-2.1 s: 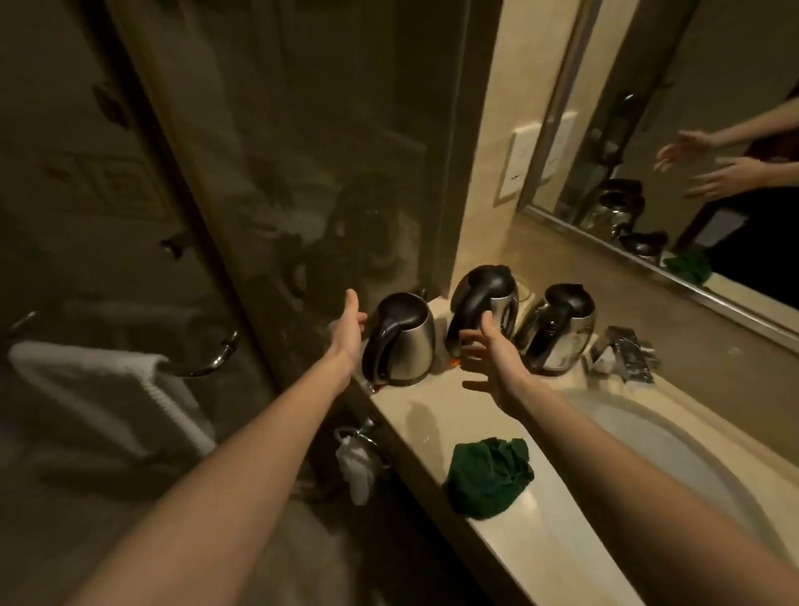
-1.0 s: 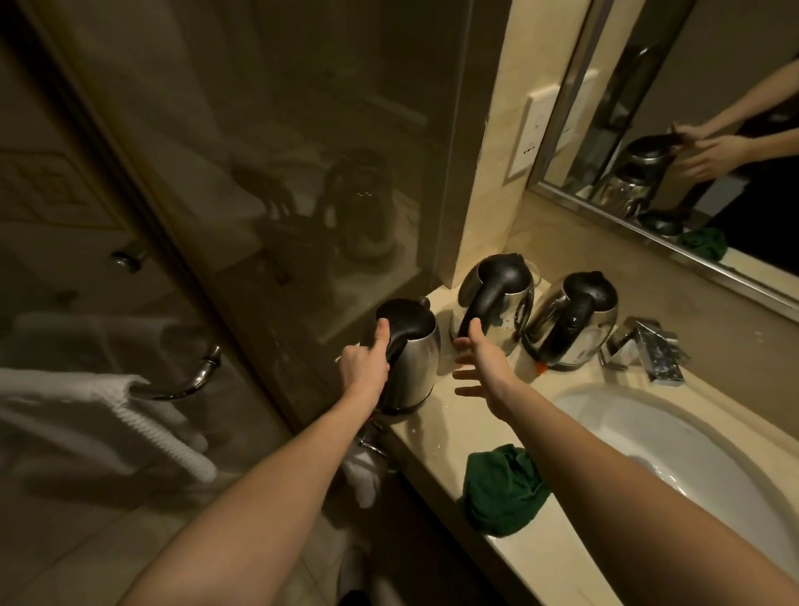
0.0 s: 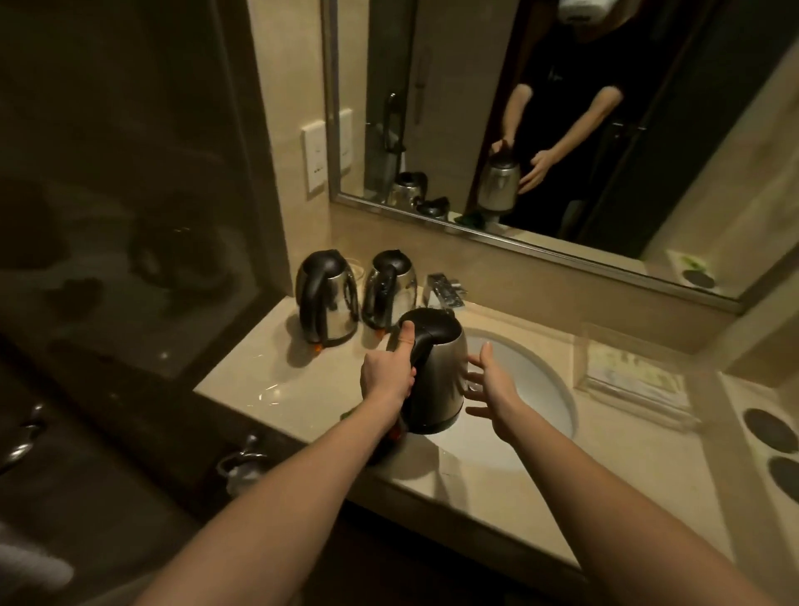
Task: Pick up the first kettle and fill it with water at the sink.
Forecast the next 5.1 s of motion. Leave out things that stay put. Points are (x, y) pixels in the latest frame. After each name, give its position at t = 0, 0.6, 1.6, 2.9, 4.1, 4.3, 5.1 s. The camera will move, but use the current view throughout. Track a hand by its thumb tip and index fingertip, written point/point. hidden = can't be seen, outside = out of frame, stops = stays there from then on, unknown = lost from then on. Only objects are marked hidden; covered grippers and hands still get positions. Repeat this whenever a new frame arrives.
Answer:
brushed steel kettle with black lid: (432, 371) (492, 357) (457, 343) (458, 328) stops
left hand: (406, 319)/(411, 360) (461, 321)/(469, 354) (424, 320)/(434, 347) (425, 309)/(434, 336) stops
right hand: (486, 344)/(463, 357) (525, 328)/(504, 350) (472, 298)/(474, 308) (466, 291)/(475, 300) (467, 296)/(468, 289) (467, 295)/(467, 288) (469, 290)/(469, 287)

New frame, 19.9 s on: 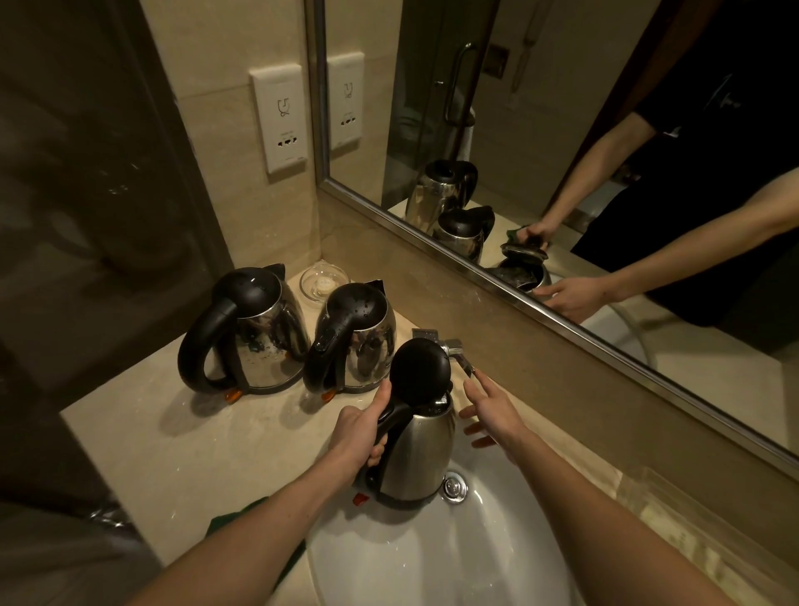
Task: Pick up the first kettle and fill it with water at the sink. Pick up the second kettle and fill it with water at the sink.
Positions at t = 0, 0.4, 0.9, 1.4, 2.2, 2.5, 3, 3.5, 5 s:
brushed steel kettle with black lid: (415, 446) (415, 445) (417, 447) (418, 448) (418, 446) (417, 447) (411, 456) (398, 510) (81, 472)
left hand: (387, 381)/(385, 436) (389, 381)/(388, 435) (389, 381)/(388, 436) (391, 382)/(390, 436) (391, 380)/(390, 435) (388, 380)/(388, 434) (383, 392)/(382, 444) (368, 442)/(368, 503) outside
right hand: (466, 378)/(475, 367) (466, 377)/(473, 367) (466, 377)/(473, 367) (466, 377)/(474, 367) (465, 378)/(475, 367) (465, 377)/(472, 368) (465, 385)/(471, 378) (444, 427)/(450, 421) (89, 386)/(153, 369)

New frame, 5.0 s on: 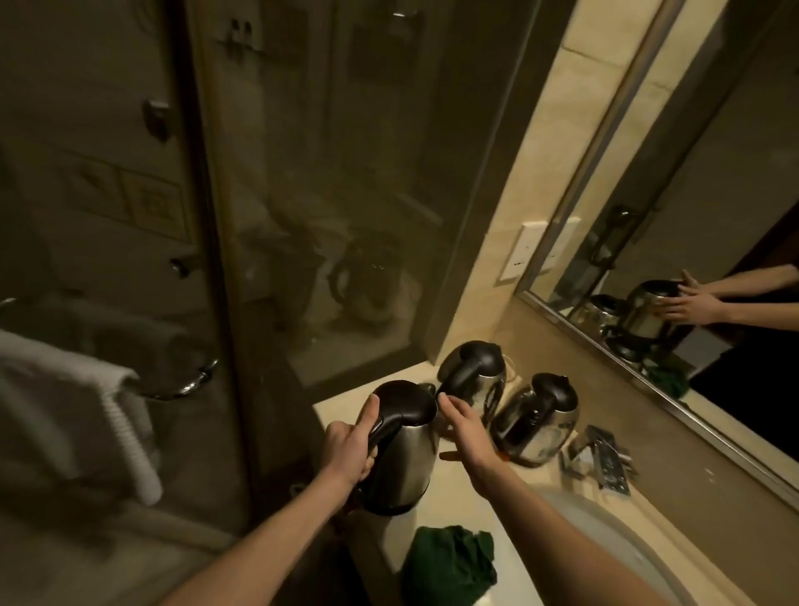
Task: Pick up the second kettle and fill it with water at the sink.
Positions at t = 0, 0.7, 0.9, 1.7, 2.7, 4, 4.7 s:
brushed steel kettle with black lid: (401, 447) (379, 412) (380, 412) (377, 407) (367, 406) stops
large polished steel kettle with black lid: (472, 381) (472, 381) (472, 381) (472, 381) (471, 385) (528, 475) (647, 573)
left hand: (379, 397)/(373, 440) (351, 364)/(351, 410) (353, 367)/(353, 408) (351, 359)/(348, 387) (467, 355)/(459, 394) (518, 415)/(499, 464) (630, 481)/(615, 534)
right hand: (439, 392)/(445, 393) (402, 361)/(409, 364) (401, 362)/(410, 368) (412, 357)/(421, 363) (540, 406)/(532, 408) (577, 414)/(552, 411) (741, 499)/(705, 496)

